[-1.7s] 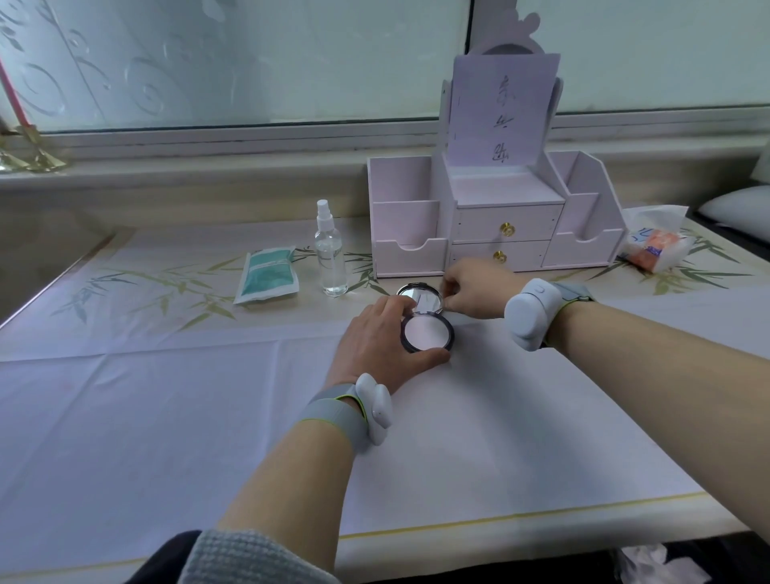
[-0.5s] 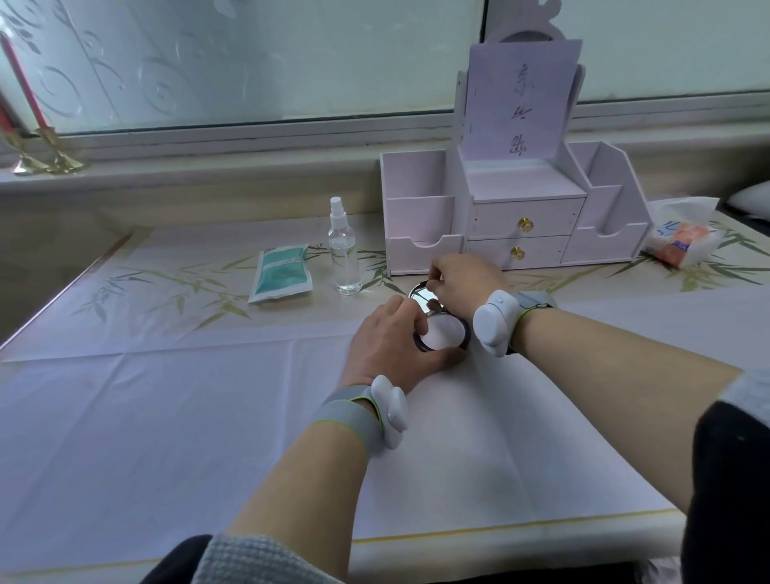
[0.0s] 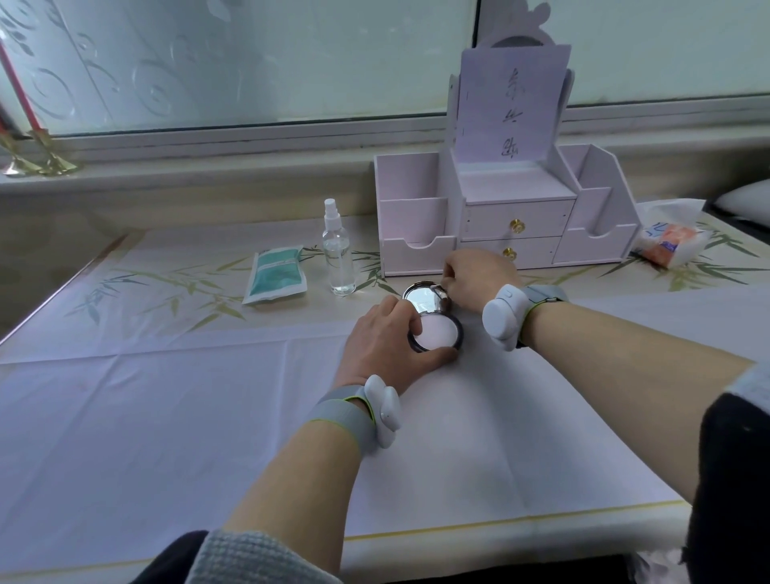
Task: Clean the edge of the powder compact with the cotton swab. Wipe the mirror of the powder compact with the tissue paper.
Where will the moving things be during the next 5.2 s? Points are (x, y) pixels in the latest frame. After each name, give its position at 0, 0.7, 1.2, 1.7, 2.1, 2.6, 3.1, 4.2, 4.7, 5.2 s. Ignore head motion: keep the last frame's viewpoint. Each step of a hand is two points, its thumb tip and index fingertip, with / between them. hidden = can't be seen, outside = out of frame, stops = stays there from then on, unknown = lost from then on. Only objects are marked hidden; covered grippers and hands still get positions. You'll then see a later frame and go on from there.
cotton swab: (440, 283) (452, 294) (430, 306) (418, 290) (430, 279) (445, 284) (450, 294) (450, 292) (435, 315) (520, 295)
left hand: (453, 352)/(414, 334) (452, 352)/(414, 332) (453, 352)/(415, 333) (453, 351)/(414, 335) (453, 353)/(415, 335) (453, 351)/(415, 334) (453, 351)/(415, 334) (454, 349)/(416, 325) (437, 335)/(427, 312) (507, 317)/(509, 333)
right hand: (450, 277)/(450, 279) (458, 298)/(461, 303) (433, 301)/(433, 301) (426, 287)/(425, 291) (440, 277)/(438, 284) (456, 280)/(454, 283) (465, 291)/(469, 294) (459, 290)/(459, 300) (445, 314)/(445, 323) (520, 290)/(513, 298)

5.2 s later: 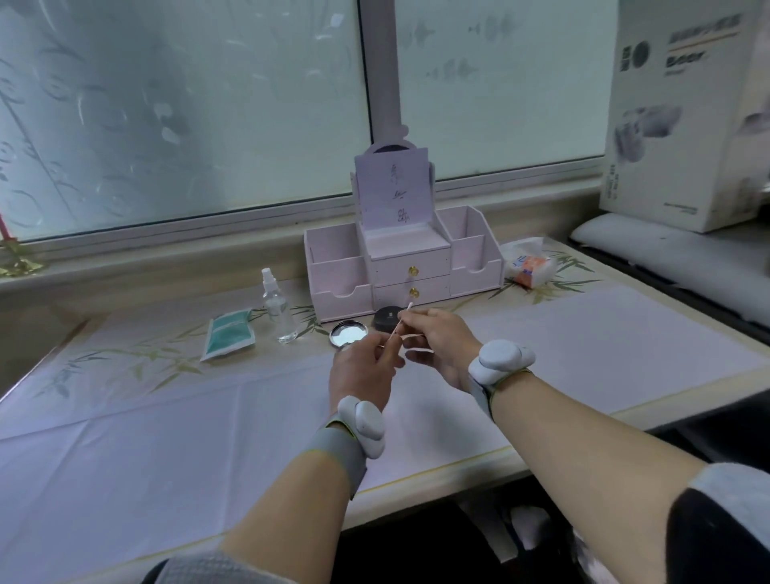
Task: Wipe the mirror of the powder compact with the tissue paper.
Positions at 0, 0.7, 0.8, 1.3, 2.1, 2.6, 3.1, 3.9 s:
cotton swab: (403, 318) (701, 380) (736, 425) (710, 519) hidden hidden hidden hidden
left hand: (397, 335)/(402, 346) (696, 395)/(703, 418) (730, 436)/(735, 464) (661, 497)/(661, 511) (655, 498)/(653, 510) (728, 437)/(723, 446) (557, 296)/(562, 302) (530, 253)/(537, 247)
right hand: (402, 314)/(398, 320) (720, 350)/(718, 365) (763, 395)/(761, 410) (727, 506)/(725, 515) (694, 500)/(690, 515) (767, 431)/outside (600, 317)/(607, 328) (522, 286)/(534, 256)

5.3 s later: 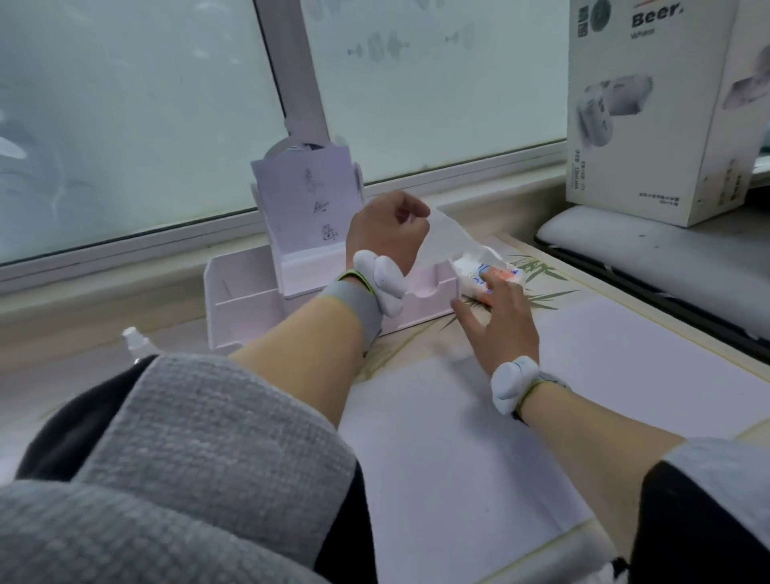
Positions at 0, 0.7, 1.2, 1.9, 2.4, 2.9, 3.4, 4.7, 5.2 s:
round powder compact with mirror: (266, 422) (266, 422) (266, 422) (269, 423) (259, 430) (267, 433) (256, 429) (237, 443) (246, 443)
white tissue sheet: (448, 241) (252, 345) (232, 362) (279, 379) (273, 385) (261, 404) (272, 407) (237, 393) (243, 392)
left hand: (417, 220)/(428, 216) (217, 261)/(237, 294) (206, 353)/(207, 358) (237, 407)/(241, 414) (218, 405)/(223, 412) (234, 401)/(236, 406) (228, 396)/(243, 392) (217, 393)/(231, 391) (219, 396)/(233, 391)
right hand: (456, 300)/(483, 273) (280, 313)/(285, 328) (204, 312)/(232, 336) (285, 383)/(286, 394) (274, 388)/(280, 407) (274, 394)/(274, 401) (269, 405)/(273, 392) (207, 403)/(255, 397) (236, 375)/(261, 406)

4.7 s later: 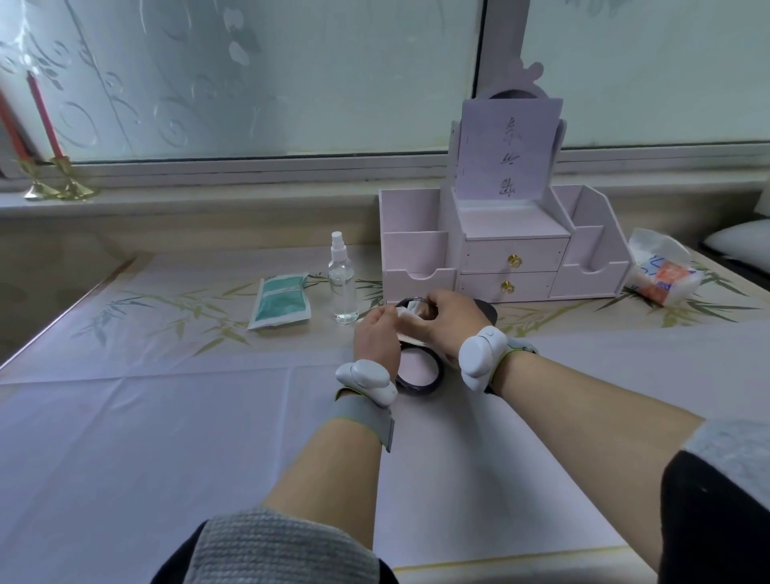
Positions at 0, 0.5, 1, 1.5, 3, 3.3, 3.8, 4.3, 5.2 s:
white tissue sheet: (413, 313) (421, 313) (429, 337) (420, 344) (429, 344) (425, 342) (419, 341) (417, 328) (427, 342)
left hand: (397, 308)/(409, 310) (394, 312)/(410, 310) (396, 318)/(417, 306) (397, 317)/(412, 308) (394, 317)/(409, 305) (396, 320)/(411, 308) (396, 321)/(408, 307) (402, 319)/(416, 307) (399, 330)/(416, 307)
right hand: (393, 313)/(424, 321) (421, 296)/(436, 330) (431, 332)/(420, 312) (404, 336)/(424, 323) (427, 339)/(424, 320) (422, 336)/(429, 323) (401, 332)/(423, 332) (408, 302)/(415, 317) (434, 344)/(423, 331)

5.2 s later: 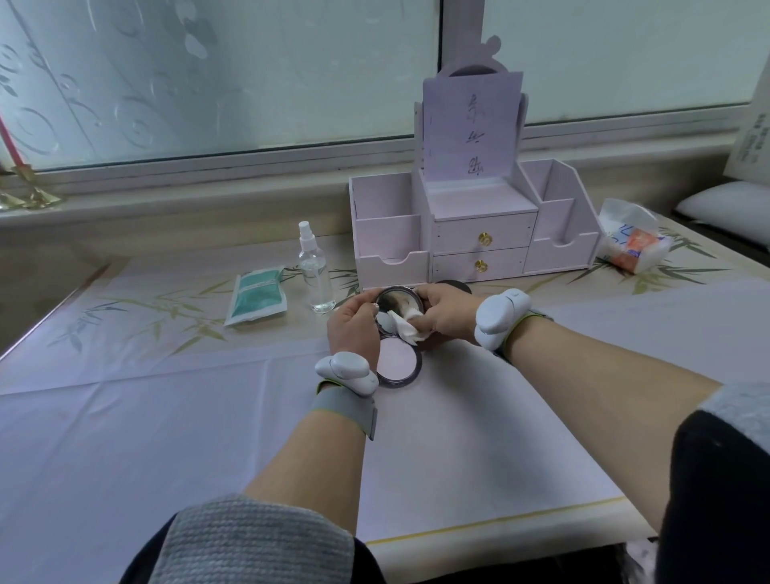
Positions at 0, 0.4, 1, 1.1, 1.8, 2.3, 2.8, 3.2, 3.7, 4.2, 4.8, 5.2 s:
white tissue sheet: (402, 325) (394, 327) (398, 312) (400, 312) (404, 325) (399, 327) (393, 328) (390, 322) (394, 309) (407, 320) (420, 323) (432, 336)
right hand: (409, 327)/(397, 314) (379, 322)/(394, 318) (395, 285)/(397, 304) (401, 285)/(403, 303) (404, 328)/(394, 305) (398, 321)/(398, 307) (377, 323)/(390, 309) (368, 301)/(383, 300) (394, 281)/(399, 301) (411, 313)/(396, 304) (430, 325)/(415, 302) (450, 325)/(434, 328)

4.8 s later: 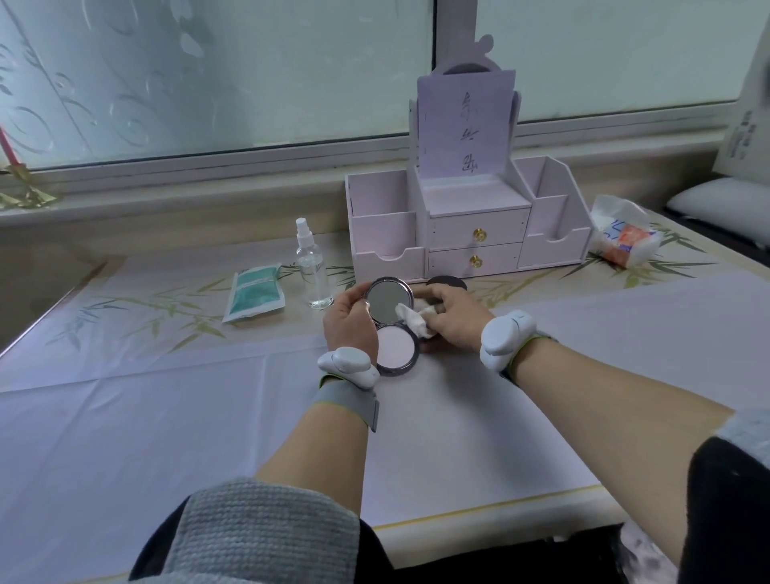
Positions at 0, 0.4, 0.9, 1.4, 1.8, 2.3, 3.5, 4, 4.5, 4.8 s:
round powder compact with mirror: (392, 328) (389, 324) (384, 314) (381, 309) (380, 312) (384, 319) (383, 320) (382, 321) (378, 311) (382, 304)
white tissue sheet: (416, 318) (428, 330) (416, 344) (410, 328) (410, 340) stops
left hand: (363, 307)/(374, 283) (360, 308)/(371, 283) (357, 300)/(363, 275) (356, 296)/(360, 273) (359, 298)/(364, 278) (377, 284)/(367, 295) (390, 331)/(381, 320) (390, 332)/(381, 324) (381, 321)/(379, 309) (383, 312)/(382, 302)
right hand: (426, 319)/(411, 297) (446, 319)/(430, 323) (432, 320)/(434, 334) (382, 346)/(406, 327) (382, 344)/(411, 336) (382, 343)/(410, 333) (390, 335)/(412, 334) (389, 335)/(409, 334) (412, 328)/(411, 328) (414, 326)/(414, 327)

